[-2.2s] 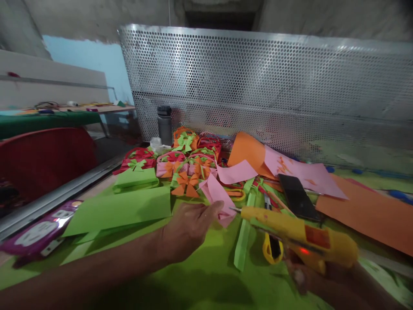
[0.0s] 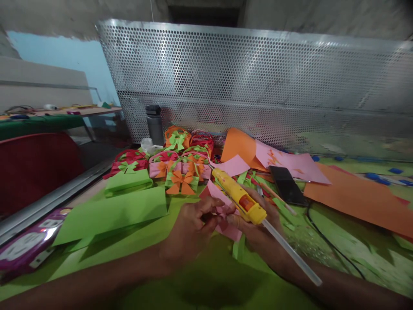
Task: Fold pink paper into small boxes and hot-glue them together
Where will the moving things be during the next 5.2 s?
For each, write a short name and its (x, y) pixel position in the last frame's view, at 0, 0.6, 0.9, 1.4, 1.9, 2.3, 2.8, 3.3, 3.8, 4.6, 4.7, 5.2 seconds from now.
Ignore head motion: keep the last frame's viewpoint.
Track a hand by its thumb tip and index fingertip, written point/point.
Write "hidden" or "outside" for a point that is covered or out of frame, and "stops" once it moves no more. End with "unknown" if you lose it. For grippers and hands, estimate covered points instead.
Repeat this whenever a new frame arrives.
yellow hot glue gun: (239, 197) (235, 203) (236, 202) (238, 202) (239, 202) (237, 206) (239, 206) (239, 206) (236, 203) (238, 206) (237, 206) (234, 210)
left hand: (217, 218)/(228, 209) (220, 216)/(229, 219) (217, 213)/(225, 218) (219, 214)/(224, 212) (222, 215)/(223, 205) (223, 212)/(225, 215) (221, 212)/(222, 216) (221, 210)/(221, 216) (224, 213)/(226, 211) (218, 211)/(222, 217) (220, 213)/(224, 217) (220, 215)/(226, 219)

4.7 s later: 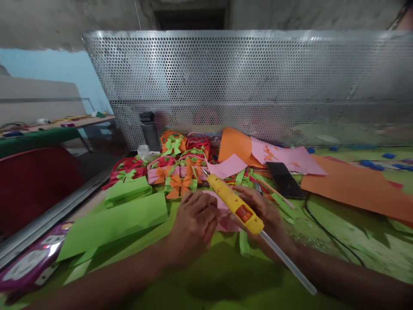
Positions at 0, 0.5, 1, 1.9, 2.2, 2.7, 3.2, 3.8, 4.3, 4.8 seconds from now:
folded pink paper box: (223, 216) (225, 220) (226, 222) (225, 224) (214, 193) (203, 193) (208, 204) (210, 207) (221, 221) (220, 220)
yellow hot glue gun: (235, 205) (233, 209) (233, 208) (231, 212) (266, 162) (257, 180) (257, 196) (269, 197) (271, 200) (274, 204)
left hand: (219, 213)/(224, 217) (219, 215)/(226, 219) (223, 216)/(228, 215) (218, 215)/(226, 215) (198, 190)/(201, 194) (193, 178)/(188, 180) (198, 184)/(194, 187) (201, 189)/(200, 198) unknown
right hand: (230, 218)/(232, 190) (229, 221)/(232, 194) (230, 220)/(231, 192) (233, 219)/(230, 196) (253, 179)/(262, 161) (270, 191)/(263, 176) (271, 205)/(263, 197) (259, 192)/(257, 186) (231, 195)/(238, 208) (235, 189)/(237, 202)

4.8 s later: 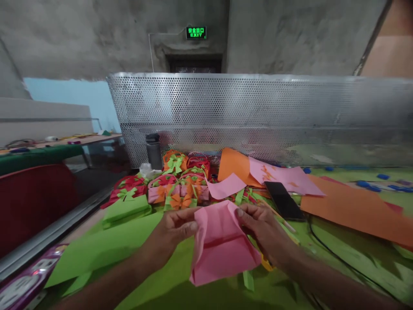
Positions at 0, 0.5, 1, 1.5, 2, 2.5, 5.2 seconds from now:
folded pink paper box: (221, 243) (216, 261) (221, 272) (224, 273) (218, 263) (223, 250) (205, 226)
left hand: (201, 227)/(210, 212) (203, 226)/(199, 239) (207, 234)/(204, 237) (207, 243)/(209, 241) (207, 232)/(200, 233) (210, 232)/(216, 223) (190, 210)/(194, 198)
right hand: (235, 210)/(238, 223) (228, 224)/(229, 227) (230, 226)/(233, 234) (231, 229)/(232, 238) (235, 224)/(231, 220) (216, 246)/(222, 255) unknown

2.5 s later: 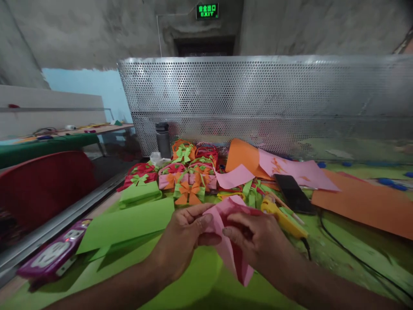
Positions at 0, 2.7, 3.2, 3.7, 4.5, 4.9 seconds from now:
folded pink paper box: (231, 234) (213, 211) (218, 213) (224, 212) (226, 211) (226, 209)
yellow hot glue gun: (284, 220) hidden hidden hidden (243, 242) (242, 241)
left hand: (219, 216)/(224, 209) (199, 195)/(203, 185) (201, 196)/(204, 185) (203, 203)/(207, 192) (206, 205)/(211, 200) (204, 205)/(208, 198)

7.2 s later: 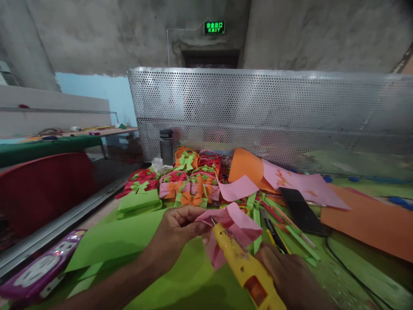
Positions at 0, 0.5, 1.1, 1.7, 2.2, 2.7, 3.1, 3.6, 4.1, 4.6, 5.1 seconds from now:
folded pink paper box: (230, 228) (233, 231) (232, 233) (220, 234) (215, 232) (215, 232) (215, 232) (221, 269) outside (263, 296) (241, 264)
yellow hot glue gun: (246, 269) (247, 270) (248, 271) (275, 261) (268, 262) (266, 260) (268, 245) (256, 202) (254, 197) (254, 205) (255, 206)
left hand: (210, 226)/(213, 216) (213, 228)/(216, 219) (212, 227)/(209, 210) (208, 218)/(202, 207) (204, 213)/(201, 206) (203, 209)/(202, 215) (203, 210)/(196, 197) (213, 218)/(213, 219) (267, 283)/(263, 307) (264, 297)/(248, 304) (266, 299)/(252, 308)
right hand: (264, 269)/(258, 273) (263, 271)/(258, 276) (265, 269)/(258, 274) (269, 259)/(261, 233) (263, 261)/(254, 234) (260, 260)/(253, 233) (261, 245)/(259, 215) (269, 220)/(268, 183) (280, 212)/(278, 178) (280, 218)/(277, 185) (279, 217)/(276, 187)

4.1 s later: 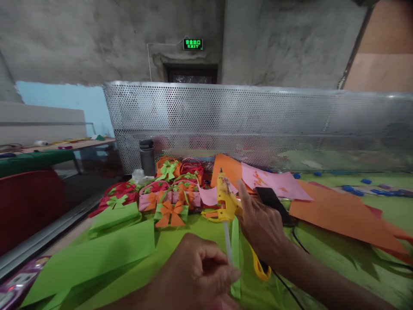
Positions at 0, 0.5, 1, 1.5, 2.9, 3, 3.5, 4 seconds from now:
folded pink paper box: (226, 303) (232, 289) (215, 263) (222, 271) (220, 266) stops
yellow hot glue gun: (225, 199) (225, 206) (225, 207) (224, 209) stops
left hand: (232, 274)/(227, 297) (232, 289)/(220, 299) (234, 291)/(223, 302) (234, 291)/(224, 299) (235, 288)/(223, 295) (235, 290)/(222, 297) (236, 286)/(222, 295) (237, 286)/(222, 294)
right hand: (249, 210)/(241, 180) (248, 215)/(239, 186) (247, 215)/(239, 188) (245, 215)/(235, 190) (245, 218)/(233, 193) stops

